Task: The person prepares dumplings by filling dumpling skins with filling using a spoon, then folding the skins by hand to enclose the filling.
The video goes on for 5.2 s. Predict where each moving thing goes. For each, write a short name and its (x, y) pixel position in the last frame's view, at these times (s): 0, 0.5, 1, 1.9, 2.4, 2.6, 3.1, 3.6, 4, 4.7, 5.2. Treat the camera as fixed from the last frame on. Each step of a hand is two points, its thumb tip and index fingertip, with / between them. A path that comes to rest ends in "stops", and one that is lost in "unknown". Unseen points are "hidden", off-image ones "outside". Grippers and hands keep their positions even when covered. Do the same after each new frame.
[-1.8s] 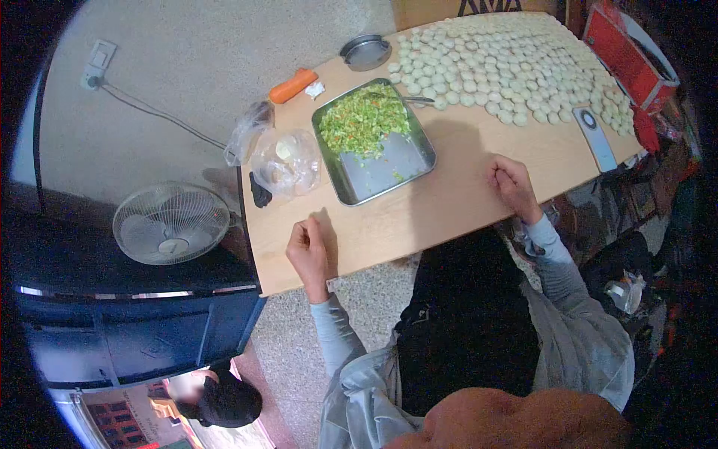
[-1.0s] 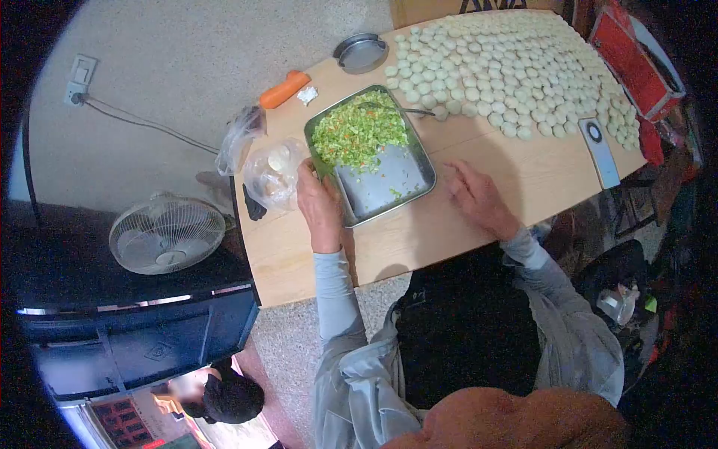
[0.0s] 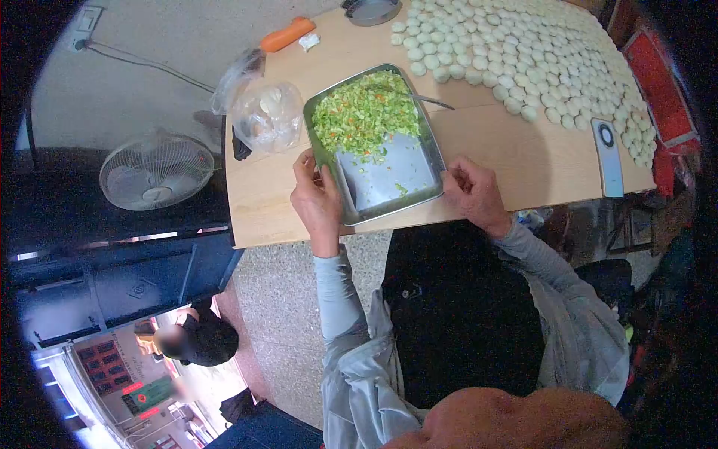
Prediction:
left hand: (326, 169)/(312, 152) (356, 126)/(357, 111) (362, 145)/(362, 136) (382, 158)/(380, 149) (380, 159)/(375, 148) (380, 159)/(377, 148) (380, 165)/(375, 144) (363, 144)/(361, 142) (363, 124)/(370, 113) (384, 160)/(381, 145) (384, 163)/(376, 142)
right hand: (444, 175)/(451, 178) (446, 175)/(451, 179) (433, 154)/(437, 147) (395, 158)/(398, 151) (395, 164)/(397, 157) (392, 162)/(396, 153) (391, 166)/(395, 156) (388, 182)/(401, 176) (389, 180)/(401, 174) (395, 160)/(399, 154) (394, 162)/(401, 157)

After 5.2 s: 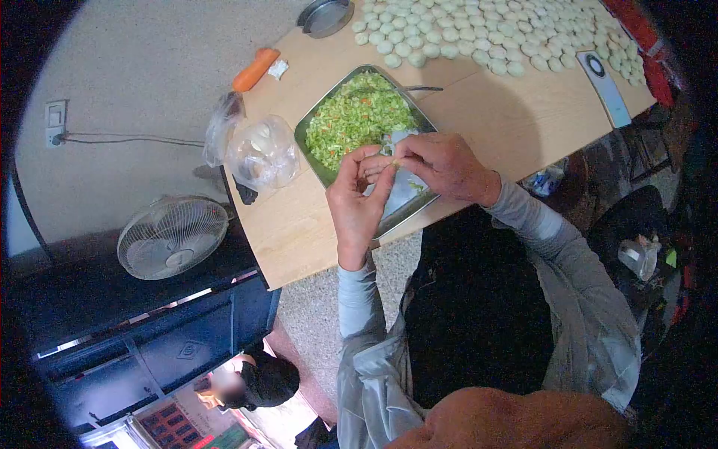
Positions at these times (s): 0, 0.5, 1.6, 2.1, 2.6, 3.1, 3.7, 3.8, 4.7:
left hand: (391, 167)/(377, 149) (393, 172)/(378, 151) (393, 173)/(396, 168) (395, 181)/(396, 181) (396, 183)/(395, 183) (370, 178)/(372, 169) (322, 134)/(320, 128) (324, 135)/(322, 131) (391, 178)/(388, 177)
right hand: (401, 163)/(406, 156) (403, 167)/(407, 161) (408, 170)/(408, 162) (407, 179)/(406, 170) (406, 184)/(401, 173) (402, 182)/(405, 172) stops

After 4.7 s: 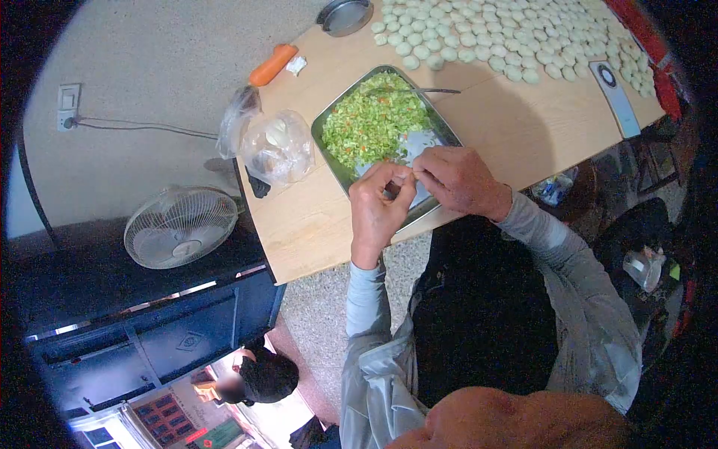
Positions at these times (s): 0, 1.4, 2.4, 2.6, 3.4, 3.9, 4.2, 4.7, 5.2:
left hand: (406, 176)/(404, 175) (388, 156)/(391, 139) (389, 173)/(386, 164) (390, 171)/(387, 165) (397, 156)/(401, 146) (401, 144)/(401, 134) (393, 147)/(389, 139) (400, 146)/(398, 136) (407, 135)/(406, 128)
right hand: (419, 178)/(423, 172) (418, 185)/(428, 179) (424, 184)/(428, 179) (419, 183)/(425, 174) (419, 190)/(433, 182) stops

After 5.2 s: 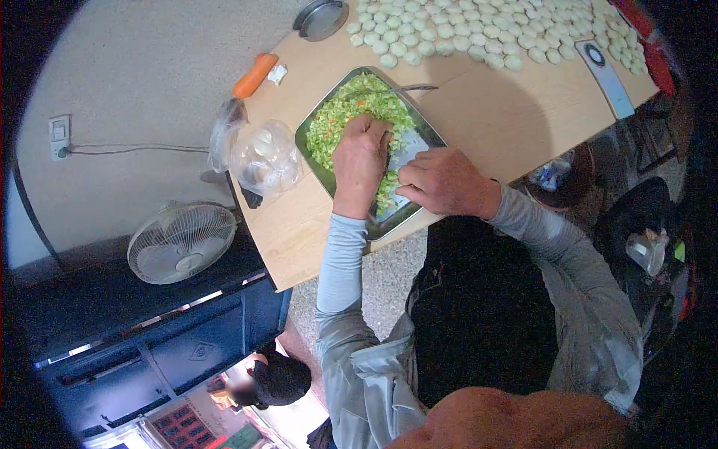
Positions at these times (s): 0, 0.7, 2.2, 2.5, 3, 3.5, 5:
left hand: (388, 136)/(386, 129) (390, 167)/(390, 162) (347, 141)/(344, 129) (353, 128)/(350, 119) (382, 158)/(382, 152) (393, 168)/(393, 160) (373, 153)/(370, 144)
right hand: (403, 193)/(416, 184) (404, 166)/(404, 153) (405, 177)/(408, 171) (403, 179)/(408, 171) (404, 166)/(401, 144) (408, 167)/(407, 157) (401, 184)/(415, 176)

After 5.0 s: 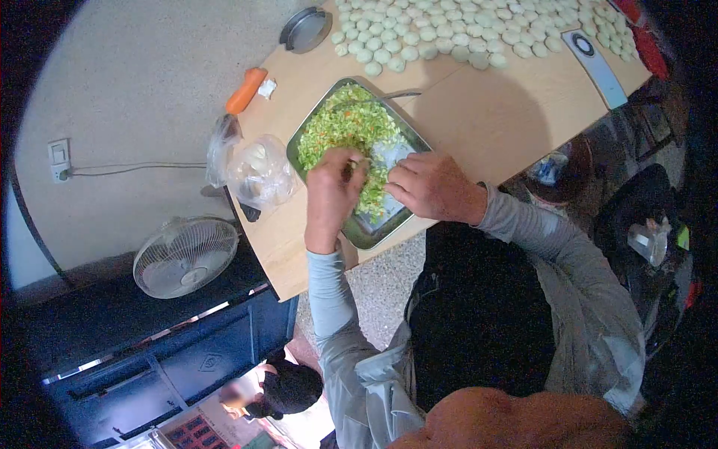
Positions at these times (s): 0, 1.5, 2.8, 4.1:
left hand: (361, 164)/(357, 155) (341, 157)/(341, 146) (373, 147)/(367, 147) (370, 201)/(365, 195)
right hand: (389, 193)/(403, 184) (392, 190)/(401, 185) (390, 189)/(402, 181) (381, 185)/(387, 183)

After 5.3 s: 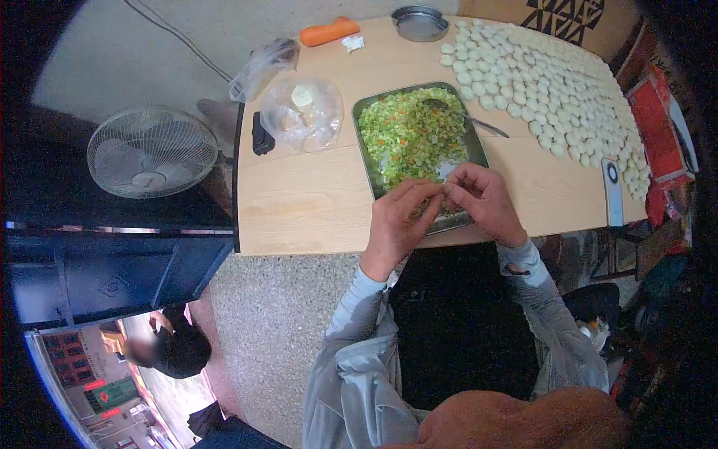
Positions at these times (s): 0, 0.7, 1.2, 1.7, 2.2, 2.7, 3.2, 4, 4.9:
metal spoon: (469, 119) (469, 119) (469, 119) (469, 119) hidden hidden hidden (469, 102) (475, 140)
left hand: (438, 198)/(437, 186) (438, 193)/(438, 183) (438, 196)/(438, 187) (411, 183)/(409, 176) (406, 178)/(415, 165) (420, 154)/(410, 159) (383, 96)/(381, 93) (372, 95)/(374, 86) (390, 116)/(377, 110)
right hand: (448, 188)/(449, 190) (452, 184)/(453, 184) (451, 185)/(451, 188) (500, 147)/(505, 137) (473, 131)/(471, 116) (490, 145)/(481, 129) (467, 103)/(455, 94) (488, 116)/(482, 105) (492, 131)/(485, 133)

